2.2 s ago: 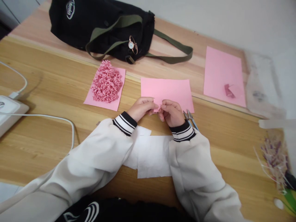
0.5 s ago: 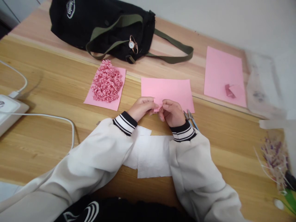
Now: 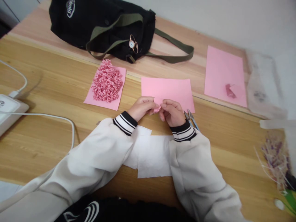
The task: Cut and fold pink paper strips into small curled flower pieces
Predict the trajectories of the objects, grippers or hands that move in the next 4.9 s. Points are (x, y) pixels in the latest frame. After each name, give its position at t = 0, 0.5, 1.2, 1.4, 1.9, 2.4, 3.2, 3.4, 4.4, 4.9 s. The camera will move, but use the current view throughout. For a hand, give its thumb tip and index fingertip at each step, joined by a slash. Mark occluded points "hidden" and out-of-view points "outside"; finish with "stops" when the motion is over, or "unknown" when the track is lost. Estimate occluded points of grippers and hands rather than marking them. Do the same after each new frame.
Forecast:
small folded pink paper strip: (157, 108) (157, 108) (157, 109) (157, 109) (158, 109) (159, 110) (157, 109) (157, 109) (158, 107) (160, 101)
right hand: (160, 104)/(163, 110) (161, 104)/(162, 109) (159, 105)/(162, 110) (159, 105)/(162, 110) (159, 105)/(163, 110) (161, 103)/(162, 110) (159, 106)/(162, 108) (159, 106)/(162, 108) (161, 103)/(162, 108) (164, 98)/(164, 104)

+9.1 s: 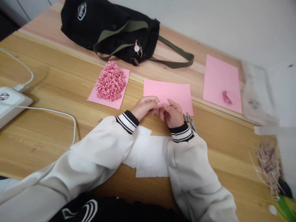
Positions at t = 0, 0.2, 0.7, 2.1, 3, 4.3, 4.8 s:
small folded pink paper strip: (160, 105) (160, 105) (160, 105) (161, 106) (172, 112) (162, 117) (161, 114)
left hand: (160, 107)/(156, 109) (159, 107)/(155, 108) (159, 107)/(155, 108) (162, 101)/(157, 108) (167, 102)/(162, 114) (164, 118)/(156, 122) (163, 114)/(156, 120)
right hand: (161, 104)/(162, 108) (162, 105)/(164, 108) (162, 105)/(163, 107) (162, 108)/(161, 110) (170, 116)/(168, 117) (162, 120)/(163, 124) (164, 117)/(164, 122)

